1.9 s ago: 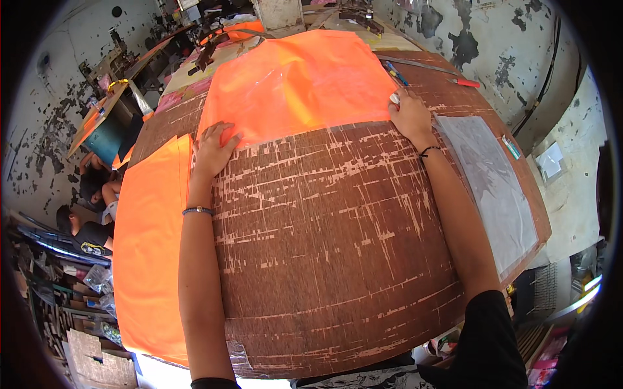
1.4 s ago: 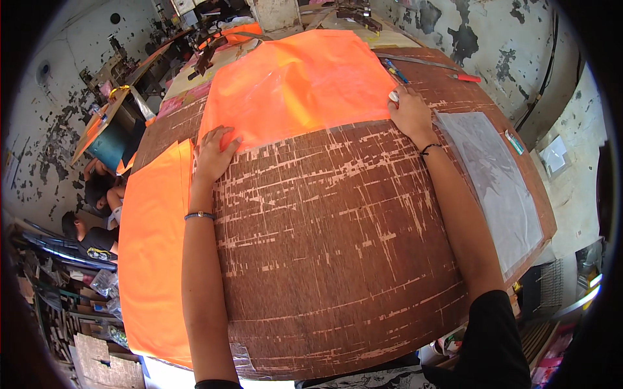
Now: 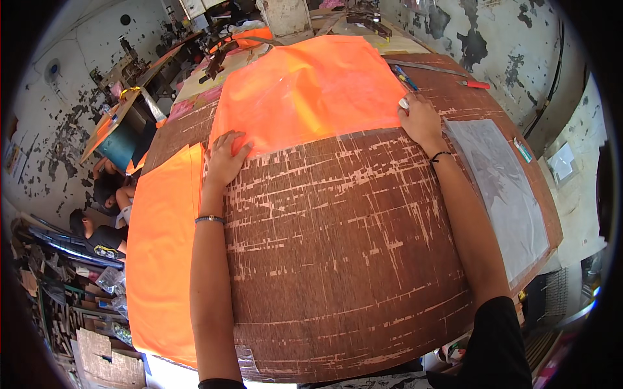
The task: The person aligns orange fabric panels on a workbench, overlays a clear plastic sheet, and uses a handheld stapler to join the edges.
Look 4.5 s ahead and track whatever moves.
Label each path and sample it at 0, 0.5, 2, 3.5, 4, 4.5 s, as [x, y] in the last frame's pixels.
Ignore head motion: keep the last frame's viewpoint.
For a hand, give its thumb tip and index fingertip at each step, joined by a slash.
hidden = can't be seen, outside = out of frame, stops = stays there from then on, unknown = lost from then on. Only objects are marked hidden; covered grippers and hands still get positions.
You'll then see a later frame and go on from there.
plain orange fabric panel: [161, 250] [161, 250] [159, 259] [152, 250] [52, 212] [47, 305]
left hand: [250, 143]/[241, 132] [249, 142]/[241, 132] [192, 148]/[189, 155] [127, 130]/[127, 138] [35, 237]/[40, 239] unknown

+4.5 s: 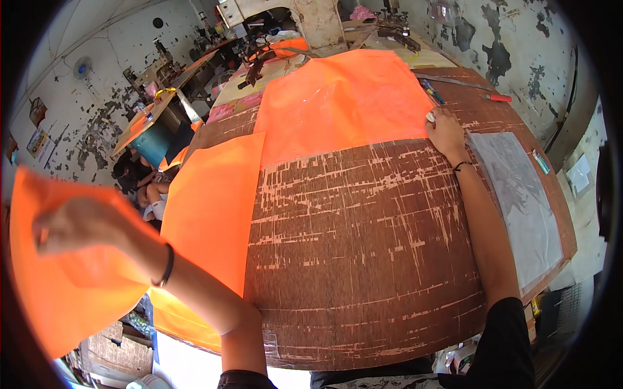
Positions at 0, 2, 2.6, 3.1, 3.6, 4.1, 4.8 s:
plain orange fabric panel: [73, 272] [355, 225] [354, 227] [353, 228] [342, 243] [347, 245] [344, 240]
small white handheld stapler: [430, 118] [434, 118] [439, 112] [426, 214] [422, 228] [427, 226] [431, 227]
left hand: [51, 204]/[48, 205] [377, 252]/[372, 202] unknown
right hand: [433, 121]/[437, 111] [432, 119]/[435, 110] [437, 107]/[439, 101] [410, 234]/[417, 201] [413, 232]/[419, 217] [421, 228]/[426, 214] [418, 228]/[422, 216]

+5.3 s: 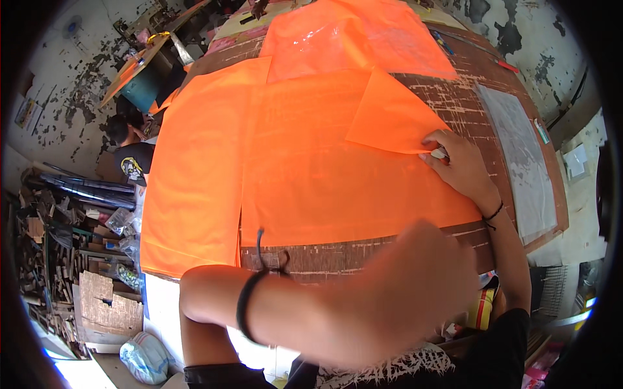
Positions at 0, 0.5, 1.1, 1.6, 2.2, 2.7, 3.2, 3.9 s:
plain orange fabric panel: [348, 160] [357, 156] [376, 169] [370, 182] [365, 177] [365, 180] [370, 176] [370, 176]
small white handheld stapler: [439, 154] [442, 149] [516, 121] [467, 141] [472, 144] [473, 143] [472, 143] [518, 136]
left hand: [402, 294]/[407, 279] [364, 188]/[359, 177] [326, 183]/[319, 131] [281, 133]/[265, 107] [270, 120]/[256, 101] [254, 118]/[242, 100] [242, 123]/[234, 109] [336, 163]/[332, 122]
right hand: [427, 154]/[431, 142] [431, 147]/[436, 144] [502, 110]/[505, 109] [453, 139]/[458, 125] [458, 141]/[462, 127] [459, 141]/[463, 126] [459, 140]/[463, 128] [509, 128]/[515, 120]

